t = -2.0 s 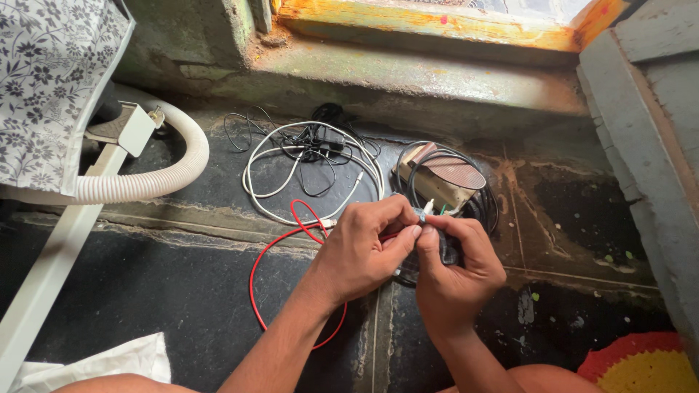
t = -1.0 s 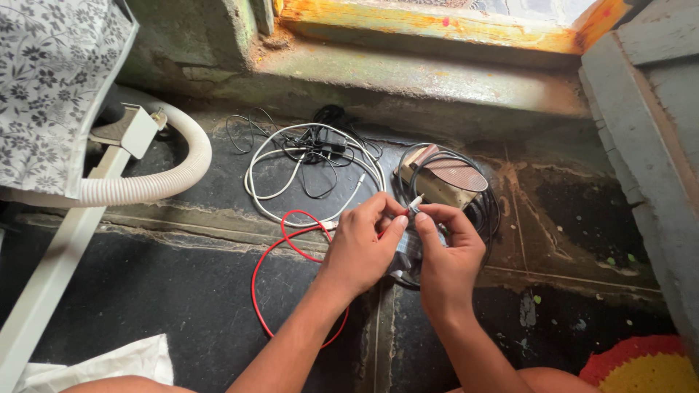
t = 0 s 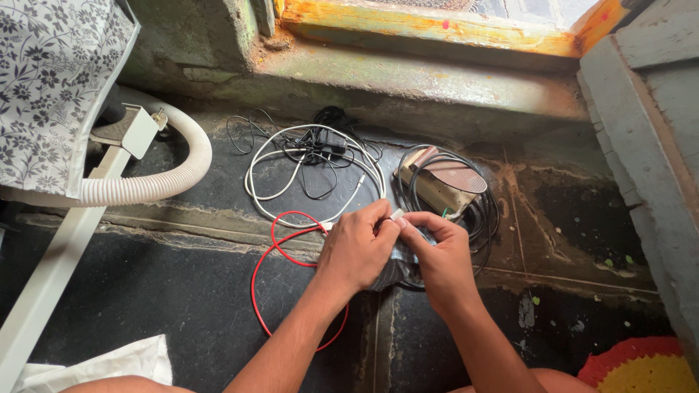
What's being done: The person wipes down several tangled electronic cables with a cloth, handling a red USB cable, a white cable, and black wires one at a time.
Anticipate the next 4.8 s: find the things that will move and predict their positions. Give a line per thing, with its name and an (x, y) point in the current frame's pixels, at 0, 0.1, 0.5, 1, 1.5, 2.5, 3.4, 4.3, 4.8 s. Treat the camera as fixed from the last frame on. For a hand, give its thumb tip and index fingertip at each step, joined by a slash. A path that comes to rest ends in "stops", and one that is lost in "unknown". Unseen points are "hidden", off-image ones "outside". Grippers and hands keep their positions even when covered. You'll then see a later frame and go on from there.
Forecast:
blue-grey checked cloth: (400, 260) (400, 261) (403, 260) (405, 255) (421, 238) (418, 243) (403, 230) (390, 242) (393, 248)
left hand: (395, 217)/(379, 227) (397, 218)/(379, 227) (399, 220)/(382, 230) (390, 219)/(385, 224) (403, 223)/(398, 224) (400, 227)/(398, 222) (373, 213)/(373, 209) (383, 222)/(381, 219) (384, 217)/(382, 217)
right hand: (399, 225)/(394, 222) (401, 227)/(397, 222) (402, 228)/(398, 225) (406, 226)/(404, 217) (442, 218)/(441, 204) (414, 213)/(415, 212) (438, 215)/(434, 201) (393, 227)/(414, 225) (400, 223)/(410, 224)

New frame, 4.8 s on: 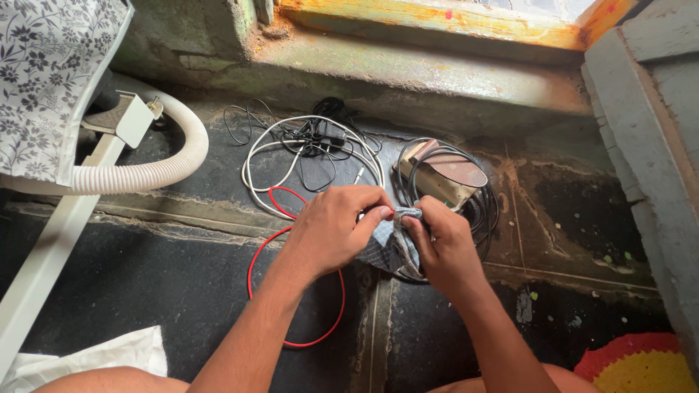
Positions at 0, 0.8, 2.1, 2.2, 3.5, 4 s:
right hand: (404, 217)/(414, 218) (414, 213)/(414, 217) (431, 209)/(419, 205) (414, 213)/(411, 218) (407, 220)/(412, 218) (404, 225)/(413, 196)

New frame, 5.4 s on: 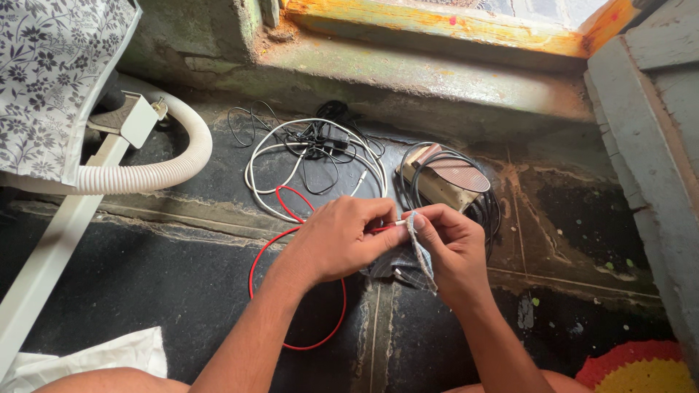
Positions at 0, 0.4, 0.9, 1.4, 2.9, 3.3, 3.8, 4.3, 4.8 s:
blue-grey checked cloth: (408, 255) (406, 260) (407, 259) (410, 264) (410, 269) (396, 261) (392, 257) (407, 260) (384, 266)
left hand: (406, 233)/(383, 231) (406, 229)/(404, 222) (401, 225)/(407, 222) (398, 242)/(392, 236) (405, 255)/(402, 241) (404, 246)/(402, 235) (397, 238)/(391, 229) (395, 239)/(392, 225) (392, 244)/(387, 232)
right hand: (417, 219)/(407, 219) (420, 220)/(409, 211) (411, 228)/(407, 212) (413, 241)/(407, 228) (421, 245)/(421, 233) (413, 250)/(416, 238) (409, 245)/(413, 232) (431, 237)/(436, 229) (402, 241)/(402, 233)

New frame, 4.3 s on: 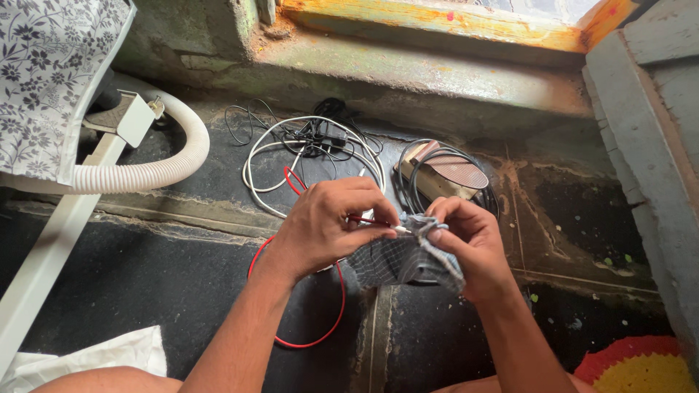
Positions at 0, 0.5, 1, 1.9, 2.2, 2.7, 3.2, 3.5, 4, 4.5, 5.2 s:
red USB cable: (266, 242) (268, 238) (268, 239) (277, 237) (278, 237) (275, 246) (331, 233) (348, 180) (414, 138) (394, 174) (358, 198)
blue-grey checked cloth: (406, 258) (383, 264) (387, 263) (390, 261) (390, 263) (381, 267) (369, 290) (393, 265) (404, 260) (381, 270) (383, 266)
left hand: (394, 237)/(391, 223) (391, 242)/(386, 229) (390, 241)/(383, 227) (405, 202)/(403, 204) (395, 198)/(390, 200) (364, 173)/(354, 174) (201, 131)/(200, 137) (162, 120)/(157, 127) (359, 192)/(345, 160) (404, 203)/(394, 199) (348, 164)/(364, 181)
right hand: (430, 234)/(435, 226) (401, 239)/(402, 230) (403, 241)/(403, 232) (389, 234)/(396, 220) (392, 224)/(387, 218) (381, 230)/(370, 237) (366, 264)/(365, 276) (410, 220)/(400, 223) (429, 202)/(417, 200) (388, 228)/(385, 214) (375, 235)/(368, 239)

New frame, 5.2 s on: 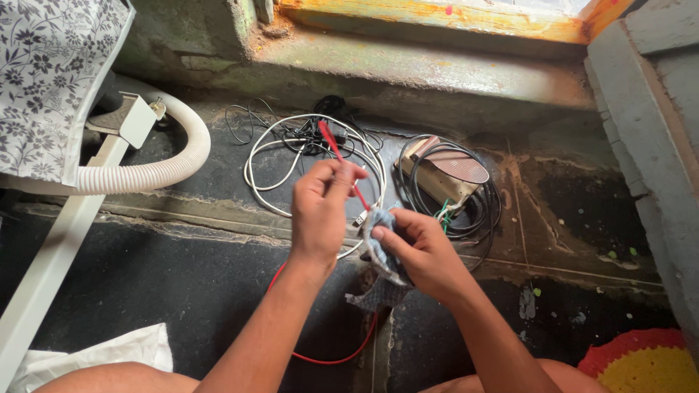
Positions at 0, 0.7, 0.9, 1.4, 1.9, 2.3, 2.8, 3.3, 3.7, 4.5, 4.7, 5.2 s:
red USB cable: (358, 196) (321, 192) (324, 199) (395, 169) (389, 199) (377, 187) (309, 153) (317, 144) (351, 165) (406, 221) (404, 211) (398, 207)
blue-grey checked cloth: (384, 264) (393, 260) (401, 251) (405, 245) (398, 249) (397, 248) (400, 253) (402, 258) (425, 259) (430, 291) (424, 275) (411, 267)
left hand: (347, 164)/(364, 179) (233, 126)/(255, 139) (272, 127)/(295, 146) (362, 175)/(369, 192) (395, 205)/(384, 198) (385, 188)/(369, 194) (281, 134)/(294, 154) (295, 134)/(301, 162) (335, 156)/(333, 191) (415, 240)/(411, 226) (414, 231)/(404, 226) (406, 226)/(396, 216)
right hand: (376, 234)/(370, 237) (396, 227)/(389, 231) (422, 205)/(412, 209) (425, 210)/(420, 207) (409, 218)/(405, 215) (400, 218)/(396, 220) (400, 220)/(399, 227) (410, 225)/(409, 237) (447, 233)/(460, 251) (427, 257)/(453, 269) (430, 241)/(427, 251) (414, 229)/(406, 242)

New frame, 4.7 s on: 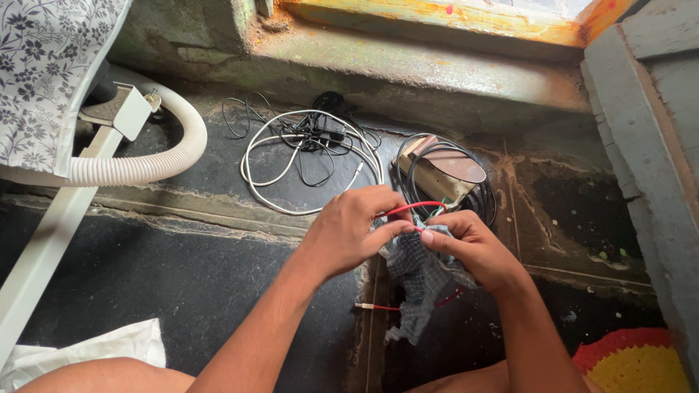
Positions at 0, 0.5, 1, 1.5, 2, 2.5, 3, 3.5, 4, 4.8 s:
red USB cable: (402, 209) (395, 204) (354, 175) (312, 152) (367, 184) (390, 194) (363, 179) (346, 172) (327, 168) (311, 149)
blue-grey checked cloth: (419, 273) (406, 265) (410, 258) (432, 263) (444, 263) (425, 266) (426, 263) (432, 262) (471, 250) (417, 270)
left hand: (411, 229)/(401, 223) (403, 223)/(393, 213) (370, 189)/(360, 187) (332, 159)/(321, 158) (385, 201)/(371, 196) (403, 201)/(393, 204) (378, 186)/(364, 189) (359, 177)/(351, 183) (347, 169)/(338, 179) (325, 154)/(322, 165)
right hand: (426, 239)/(422, 249) (411, 226)/(402, 239) (419, 223)/(425, 244) (443, 227)/(445, 248) (466, 220)/(455, 238) (429, 227)/(416, 239) (438, 228)/(432, 244) (452, 221)/(444, 240) (510, 189)/(507, 187) (410, 242)/(395, 244)

